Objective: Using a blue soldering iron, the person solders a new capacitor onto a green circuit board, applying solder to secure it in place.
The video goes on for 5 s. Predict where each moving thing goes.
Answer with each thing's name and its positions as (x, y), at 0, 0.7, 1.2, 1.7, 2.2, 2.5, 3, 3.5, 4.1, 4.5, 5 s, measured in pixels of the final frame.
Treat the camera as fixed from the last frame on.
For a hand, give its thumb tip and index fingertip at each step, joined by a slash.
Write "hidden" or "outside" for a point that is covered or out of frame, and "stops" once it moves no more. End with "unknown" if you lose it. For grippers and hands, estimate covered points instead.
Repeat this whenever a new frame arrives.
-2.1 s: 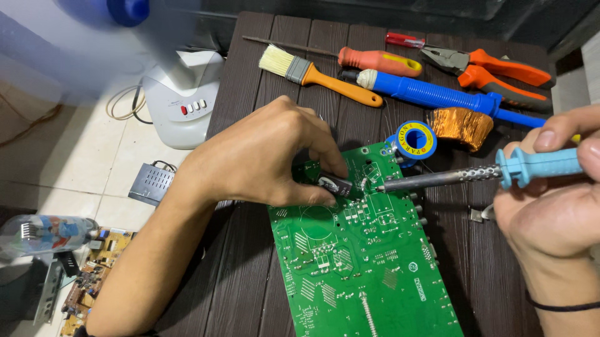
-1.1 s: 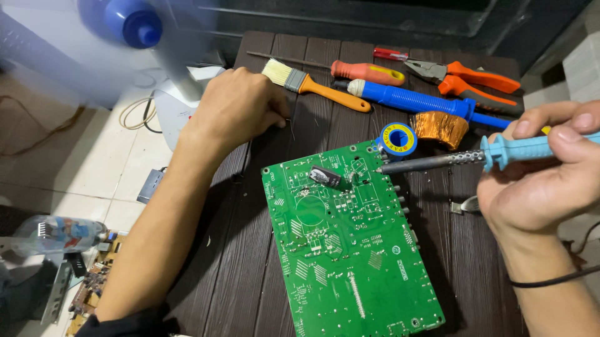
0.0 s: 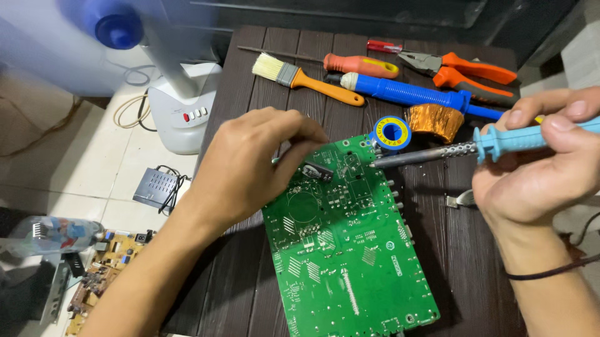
light blue soldering iron: (480, 146) (470, 147) (461, 149) stops
short piece of solder wire: (319, 133) (340, 156) (344, 161) stops
left hand: (314, 145)/(318, 142) (320, 147)/(319, 148) (320, 148)/(319, 153) (321, 147)/(320, 152) (320, 147)/(321, 151) (321, 149)/(321, 152) (321, 149)/(322, 152) stops
right hand: (556, 124)/(568, 118) (540, 127)/(553, 122) (531, 127)/(545, 122) (529, 124)/(546, 118) (524, 124)/(541, 117) (525, 123)/(540, 116) (525, 123)/(542, 117) (526, 124)/(542, 117) (525, 122)/(540, 117) (525, 124)/(541, 117) (520, 124)/(537, 117)

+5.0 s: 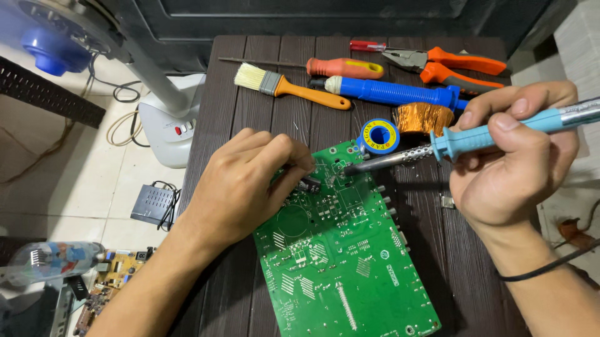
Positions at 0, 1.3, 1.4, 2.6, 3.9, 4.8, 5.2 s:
light blue soldering iron: (442, 146) (440, 147) (439, 147) (436, 147) (439, 146) (439, 157) (437, 163)
short piece of solder wire: (325, 171) (323, 171) (323, 172) (324, 172) (325, 172) (311, 205) (306, 212)
left hand: (304, 163)/(301, 165) (304, 164)/(298, 167) (305, 165)/(298, 167) (303, 166)/(298, 166) (308, 165)/(300, 167) (291, 201)/(284, 216) (289, 208)/(280, 219)
right hand: (501, 120)/(518, 112) (507, 120)/(521, 110) (502, 119)/(520, 111) (498, 121)/(517, 111) (504, 118)/(518, 109) (500, 124)/(507, 118) (494, 126)/(501, 120)

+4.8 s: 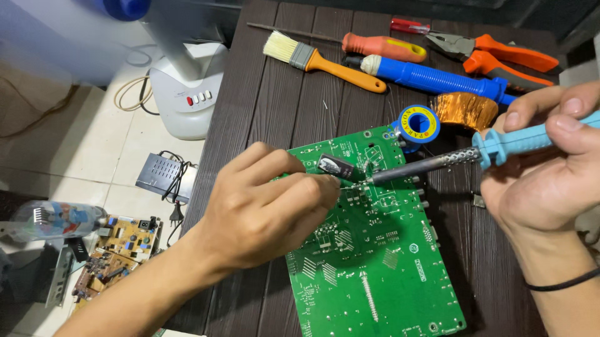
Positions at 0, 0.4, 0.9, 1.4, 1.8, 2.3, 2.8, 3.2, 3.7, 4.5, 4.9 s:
light blue soldering iron: (482, 151) (479, 157) (477, 161) (471, 163) (469, 164) (469, 165) (469, 164) (468, 165) (474, 165) (492, 154) (468, 163)
short piece of solder wire: (351, 187) (345, 194) (342, 202) (341, 199) (341, 200) (343, 202) (345, 201) (348, 200) (346, 199) (347, 195) (345, 192)
left hand: (329, 181)/(319, 196) (328, 188)/(314, 199) (326, 202)/(317, 209) (329, 195)/(315, 206) (328, 193)/(317, 206) (327, 190)/(313, 203) (332, 189)/(311, 206) (330, 187)/(310, 207) (329, 183)/(306, 206) (325, 191)/(314, 203) (324, 178)/(308, 199)
right hand: (562, 121)/(568, 115) (555, 123)/(561, 117) (545, 128)/(556, 127) (536, 129)/(543, 128) (535, 130)/(542, 129) (534, 132)/(541, 131) (533, 130)/(544, 129) (534, 130)/(542, 129) (537, 130)/(525, 134) (560, 108)/(538, 126) (536, 128)/(544, 128)

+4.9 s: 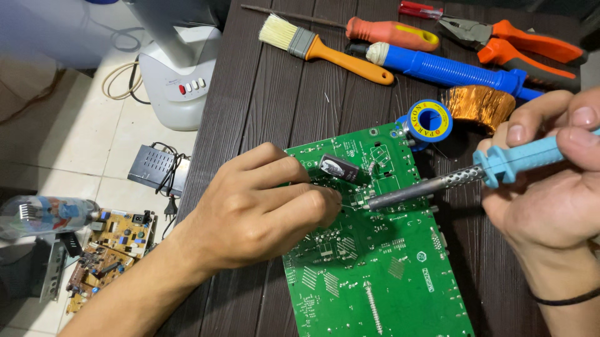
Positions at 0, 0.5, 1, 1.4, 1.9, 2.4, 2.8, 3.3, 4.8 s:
left hand: (327, 191)/(308, 212) (328, 189)/(310, 209) (329, 190)/(310, 211) (332, 191)/(310, 212) (326, 184)/(309, 213) (330, 187)/(307, 214) (333, 192)/(309, 216) (340, 199)/(313, 219) (340, 191)/(317, 211)

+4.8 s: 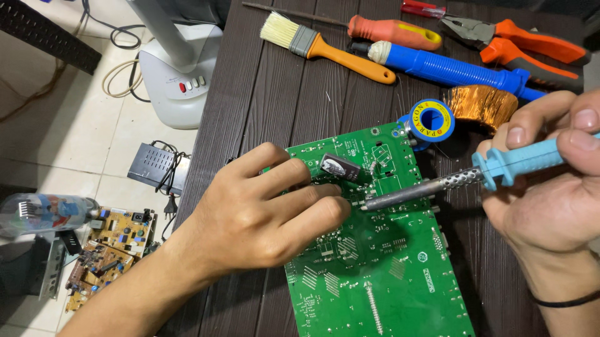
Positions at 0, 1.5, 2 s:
light blue soldering iron: (484, 171) (567, 124) (562, 136)
left hand: (341, 192)/(318, 212) (250, 200)/(277, 204) (321, 106)/(334, 94)
right hand: (569, 134)/(576, 136) outside outside

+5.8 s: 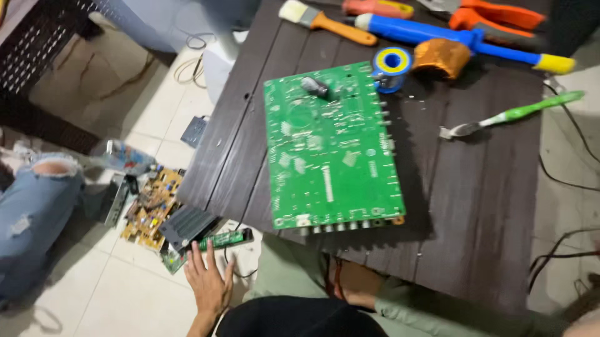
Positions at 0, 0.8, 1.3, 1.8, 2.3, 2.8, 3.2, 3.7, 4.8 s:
light blue soldering iron: hidden hidden hidden outside outside (588, 329) outside outside outside
crumpled white tissue: hidden hidden hidden hidden hidden outside outside hidden (455, 149)
left hand: (236, 261)/(215, 240) (251, 162)/(249, 144) (290, 281)/(295, 268) (398, 319)/(403, 321) outside outside outside outside (426, 190)/(440, 190)
right hand: (578, 198)/(557, 186) (436, 243)/(424, 242) unknown

